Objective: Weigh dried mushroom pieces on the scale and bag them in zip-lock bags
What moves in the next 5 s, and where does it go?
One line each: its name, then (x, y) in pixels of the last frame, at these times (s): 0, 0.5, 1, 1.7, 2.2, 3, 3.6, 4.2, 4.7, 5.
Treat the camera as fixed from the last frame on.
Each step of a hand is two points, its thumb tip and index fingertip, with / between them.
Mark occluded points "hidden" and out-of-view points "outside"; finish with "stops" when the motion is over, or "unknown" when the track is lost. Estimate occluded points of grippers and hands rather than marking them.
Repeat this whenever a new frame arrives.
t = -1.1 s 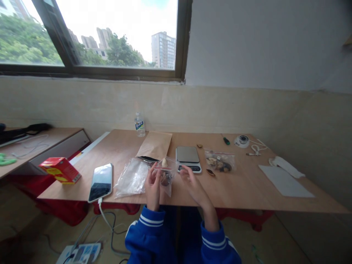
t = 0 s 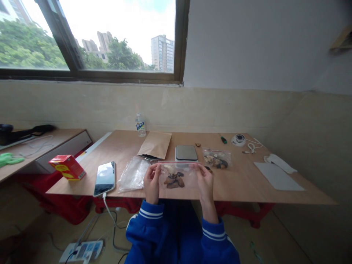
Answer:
clear zip-lock bag of dried mushrooms: (177, 180) (185, 180) (181, 178) (182, 179) (183, 179) stops
left hand: (160, 167)/(160, 166) (171, 166)/(170, 166) (167, 169)/(166, 169) (169, 169)/(168, 169) (170, 171)/(169, 169) (171, 172)/(169, 170) (174, 176)/(173, 175) (174, 175)/(172, 175) (176, 176)/(175, 175) (176, 177)/(172, 178)
right hand: (197, 163)/(192, 165) (208, 166)/(202, 168) (200, 170)/(198, 169) (201, 169)/(199, 170) (198, 171)/(198, 169) (199, 174)/(198, 173) (199, 172)/(198, 172) (200, 173)/(199, 173) (196, 175)/(195, 171) (194, 175)/(193, 174)

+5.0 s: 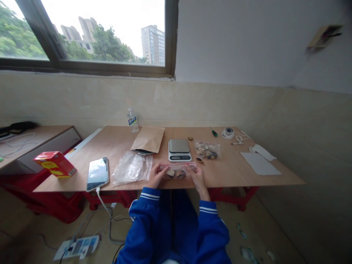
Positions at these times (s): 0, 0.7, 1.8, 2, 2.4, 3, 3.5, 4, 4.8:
clear zip-lock bag of dried mushrooms: (177, 172) (179, 173) (177, 171) (178, 173) (179, 175) (179, 175) (180, 175) (193, 161) (207, 145)
right hand: (186, 167)/(185, 165) (187, 165)/(187, 163) (186, 165)/(187, 158) (182, 167)/(181, 167) (185, 166)/(182, 170) (183, 167)/(181, 170) (187, 167)/(185, 171) unknown

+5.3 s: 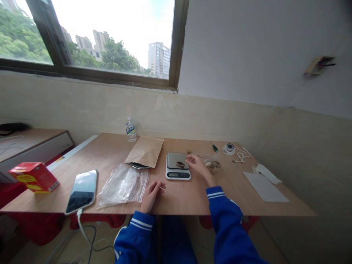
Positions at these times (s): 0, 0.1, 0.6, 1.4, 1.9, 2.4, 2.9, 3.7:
small brown dried mushroom piece: (189, 152) (189, 151) (188, 149) (179, 168) (179, 164) stops
left hand: (161, 182)/(164, 185) (161, 182)/(164, 186) (159, 181)/(162, 186) (132, 164)/(131, 154) (138, 157)/(138, 155) (139, 159)/(140, 158) stops
right hand: (188, 160)/(187, 158) (189, 155)/(186, 153) (189, 151)/(187, 150) (180, 175)/(178, 168) (178, 166)/(176, 160) (146, 172)/(142, 170) (144, 166)/(142, 164) (151, 173)/(145, 171)

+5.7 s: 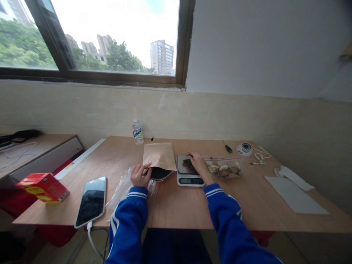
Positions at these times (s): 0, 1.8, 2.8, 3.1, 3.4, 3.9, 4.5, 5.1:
right hand: (192, 157)/(187, 152) (151, 168)/(151, 165) (182, 174)/(179, 167) (158, 177)/(153, 169) unknown

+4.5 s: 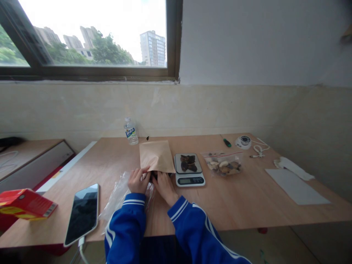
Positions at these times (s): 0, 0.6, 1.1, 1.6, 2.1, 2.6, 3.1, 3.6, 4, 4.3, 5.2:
tan and brown dried mushroom piece: hidden (156, 174) (174, 177) (199, 166) stops
left hand: (148, 170)/(149, 167) (147, 170)/(147, 166) (145, 170)/(146, 167) (146, 169)/(147, 167) (147, 169)/(147, 167) (147, 169)/(147, 166) (147, 169)/(147, 166) (147, 170)/(147, 167) (147, 170)/(147, 167) (143, 169)/(143, 165) (145, 198)/(145, 199)
right hand: (153, 177)/(153, 171) (157, 182)/(152, 180) (175, 181)/(176, 175) (203, 168)/(204, 167) (202, 170)/(200, 163) (201, 170)/(197, 162) (196, 172)/(193, 164) (198, 171)/(197, 161) (199, 171)/(196, 162) (200, 170)/(200, 160) (203, 170)/(199, 162)

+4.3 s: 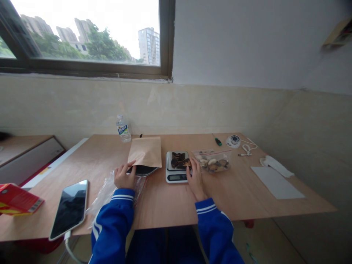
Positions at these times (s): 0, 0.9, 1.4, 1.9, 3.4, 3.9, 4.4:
tan and brown dried mushroom piece: (188, 164) (188, 163) (188, 164) (190, 163) (201, 166) (192, 165) (197, 164)
empty clear zip-lock bag with red strip: hidden (132, 189) (143, 187) (140, 189) (144, 189) stops
left hand: (133, 166)/(134, 162) (134, 194)/(134, 195) (143, 190)/(140, 189) (139, 192)/(137, 188) (144, 190)/(141, 188) stops
right hand: (189, 167)/(189, 157) (191, 167)/(189, 160) (190, 168)/(188, 161) (191, 168)/(189, 163) (201, 167)/(205, 163) (192, 168)/(192, 165) (196, 168)/(198, 163)

